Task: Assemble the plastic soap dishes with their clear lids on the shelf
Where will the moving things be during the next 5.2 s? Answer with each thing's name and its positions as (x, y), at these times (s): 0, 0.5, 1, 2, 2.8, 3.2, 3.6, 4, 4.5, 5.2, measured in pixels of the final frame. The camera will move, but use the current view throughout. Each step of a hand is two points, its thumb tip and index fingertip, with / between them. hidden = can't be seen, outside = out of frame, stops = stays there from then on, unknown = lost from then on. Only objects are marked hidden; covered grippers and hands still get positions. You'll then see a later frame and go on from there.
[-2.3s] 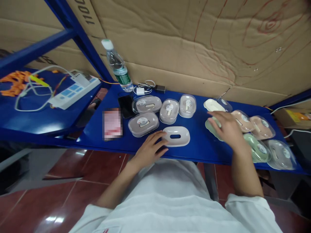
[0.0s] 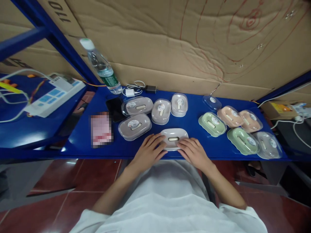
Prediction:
lilac slotted soap tray: (174, 138) (171, 137) (169, 137) (168, 141) (171, 139) (184, 132) (191, 127) (194, 106) stops
clear soap dish lid: (212, 102) (212, 102) (197, 115) (167, 139) (170, 137) (184, 131) (191, 126) (195, 104) stops
green slotted soap tray: (212, 124) (212, 124) (212, 124) (212, 124) (212, 124) (212, 124) (212, 124) (213, 123) (212, 117) (210, 108)
clear soap dish lid: (213, 123) (213, 123) (213, 123) (213, 123) (213, 123) (213, 123) (213, 123) (213, 122) (212, 115) (211, 106)
green slotted soap tray: (243, 141) (243, 141) (243, 141) (243, 141) (243, 141) (243, 141) (243, 141) (243, 141) (243, 141) (214, 137)
clear soap dish lid: (245, 140) (245, 140) (245, 140) (245, 140) (245, 140) (245, 140) (245, 140) (245, 140) (245, 140) (214, 136)
left hand: (166, 151)/(167, 146) (165, 150)/(167, 143) (163, 148)/(164, 143) (163, 151)/(163, 132) (164, 152)/(165, 132) (163, 150)/(166, 134) (163, 150)/(167, 136) (163, 150)/(167, 140) (163, 150)/(168, 143) (164, 150)/(168, 143)
right hand: (179, 151)/(175, 146) (188, 136)/(185, 131) unknown

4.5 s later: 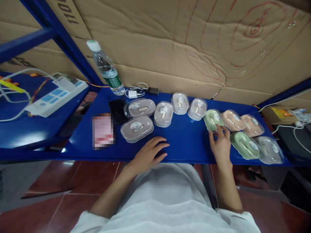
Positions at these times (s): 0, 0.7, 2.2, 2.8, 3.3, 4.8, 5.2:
lilac slotted soap tray: (137, 129) (137, 129) (137, 129) (137, 129) (137, 129) (158, 133) (163, 132)
lilac slotted soap tray: (163, 115) (163, 115) (163, 115) (163, 115) (163, 115) (169, 112) (172, 108)
green slotted soap tray: (214, 121) (216, 112) stops
clear soap dish lid: (215, 119) (216, 110) stops
green slotted soap tray: (245, 146) (217, 142) (179, 141) (179, 138) (179, 137) (224, 131) (224, 131)
clear soap dish lid: (247, 144) (218, 140) (175, 141) (182, 125) stops
cream soap dish base: hidden hidden hidden hidden (175, 150) (184, 149) (184, 149)
left hand: (165, 153)/(170, 146) (166, 153)/(170, 146) (165, 152)/(165, 135) (166, 154)/(169, 136) (166, 153)/(171, 139) (159, 141)/(159, 134) (163, 138)/(164, 133)
right hand: (210, 132)/(214, 124) (214, 148)/(214, 140) (180, 158)/(177, 136) (184, 150)/(181, 143) (180, 149)/(176, 143) (170, 108)/(167, 105) (166, 113)/(164, 109)

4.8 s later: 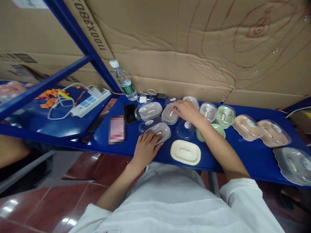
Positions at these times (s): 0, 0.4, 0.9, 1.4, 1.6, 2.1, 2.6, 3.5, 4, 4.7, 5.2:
lilac slotted soap tray: (150, 111) (150, 111) (150, 111) (152, 110) (153, 107) (157, 105) (161, 91) (163, 103) (159, 102) (140, 107) (140, 107)
clear soap dish lid: (148, 110) (148, 110) (148, 110) (146, 95) (145, 93) (146, 98) (159, 102) hidden hidden hidden hidden
lilac slotted soap tray: (170, 115) (171, 111) (181, 105) (180, 108) stops
lilac slotted soap tray: (191, 104) (191, 104) hidden hidden hidden hidden hidden hidden (191, 104) (177, 100) (161, 106)
clear soap dish lid: (191, 102) (191, 102) hidden hidden hidden hidden hidden hidden (190, 101) (171, 92) (149, 96)
cream soap dish base: hidden hidden hidden hidden hidden hidden hidden hidden hidden (169, 105) (187, 104)
left hand: (161, 142)/(162, 135) (165, 139)/(166, 134) (155, 134)/(159, 131) (150, 100)/(148, 99) (147, 95)/(146, 98) (149, 101)/(144, 94) (160, 105)/(154, 93) (160, 110)/(155, 93) (165, 114)/(170, 109) (166, 111)/(163, 96) (159, 104)/(159, 97)
right hand: (174, 111)/(171, 108) (170, 116)/(168, 112) (177, 115)/(177, 110) (165, 115)/(156, 115) (160, 112)/(152, 111) (161, 104)/(161, 105) (167, 91)/(168, 93) (192, 94)/(189, 91) (185, 100)/(193, 96) (176, 99)/(178, 86) (162, 104)/(160, 91)

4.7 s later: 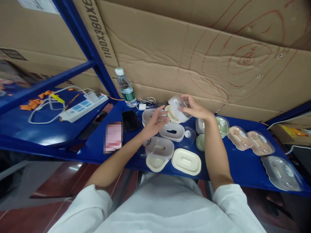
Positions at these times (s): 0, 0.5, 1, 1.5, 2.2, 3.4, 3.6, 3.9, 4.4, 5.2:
clear soap dish lid: (206, 122) (206, 122) (206, 122) (209, 128) (212, 134) stops
lilac slotted soap tray: (160, 148) (160, 148) (160, 148) (160, 148) (159, 148) (177, 144) (171, 110) (171, 108) (181, 107) (181, 107)
cream soap dish base: (157, 162) (157, 162) (157, 162) (157, 162) (157, 162) (157, 162) (157, 162) (157, 162) (157, 162) (152, 143)
lilac slotted soap tray: (151, 117) (151, 117) (151, 117) (155, 118) (155, 127) stops
lilac slotted soap tray: (172, 131) (172, 131) (172, 131) (172, 131) (172, 131) (181, 125) (183, 128) (182, 127) (183, 127) (187, 116)
lilac slotted soap tray: (179, 111) (165, 116) (160, 105) (141, 105) stops
clear soap dish lid: (178, 104) (163, 108) (190, 111) (192, 116) hidden hidden hidden hidden hidden hidden
cream soap dish base: (172, 115) (194, 115) stops
left hand: (169, 120)/(166, 106) (164, 114)/(162, 107) (161, 111)/(157, 103) (165, 120)/(166, 111) (157, 170)/(160, 153) (163, 140)/(171, 137) (158, 110)/(164, 107) (161, 103)/(167, 98) (162, 117)/(171, 99) (145, 156)/(156, 153)
right hand: (178, 109)/(179, 97) (167, 114)/(164, 101) (186, 112)/(187, 103) unknown

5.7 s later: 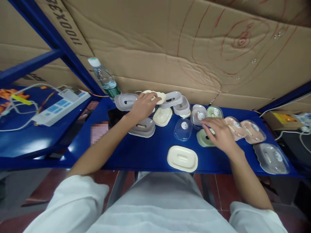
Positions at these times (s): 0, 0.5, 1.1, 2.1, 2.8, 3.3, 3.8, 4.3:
lilac slotted soap tray: (199, 116) (199, 116) (199, 116) (199, 116) (199, 116) (198, 119) (193, 105) (173, 98)
clear soap dish lid: (199, 115) (199, 115) (199, 115) (200, 115) (176, 102) stops
cream soap dish base: (154, 97) (148, 102) stops
green slotted soap tray: (208, 137) (209, 137) (162, 94) (154, 99) stops
cream soap dish base: (182, 159) (175, 149) (164, 143) (153, 92) stops
left hand: (155, 104)/(161, 102) (172, 170)/(176, 160) (162, 155)/(164, 151) (156, 116)/(159, 112) (157, 118)/(159, 117) (162, 122)/(163, 123) stops
right hand: (204, 128)/(199, 123) (210, 147)/(208, 140) (174, 102)/(169, 92) (195, 122)/(200, 112) (184, 102)/(183, 94) (195, 125)/(195, 120) (191, 117)/(191, 107) (178, 107)/(178, 96)

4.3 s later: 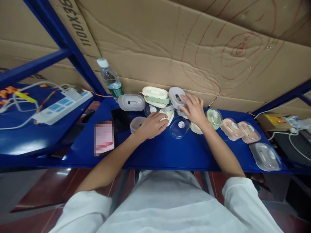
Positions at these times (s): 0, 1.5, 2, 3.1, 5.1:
lilac slotted soap tray: (178, 98) (171, 120) stops
green slotted soap tray: (214, 118) (214, 118) (214, 118) (206, 118) (172, 93)
clear soap dish lid: (215, 117) (211, 118) (197, 112) (187, 107) (187, 107)
pink soap dish with clear lid: (232, 129) (232, 129) (232, 129) (232, 129) (220, 122)
left hand: (166, 123)/(167, 124) (174, 133)/(174, 131) (174, 133)/(174, 132) (174, 133)/(174, 131) (171, 131)/(172, 130)
right hand: (181, 107)/(181, 98) (209, 117)/(213, 114) (196, 113)/(197, 106) (208, 116)/(206, 112) (222, 116)/(225, 114)

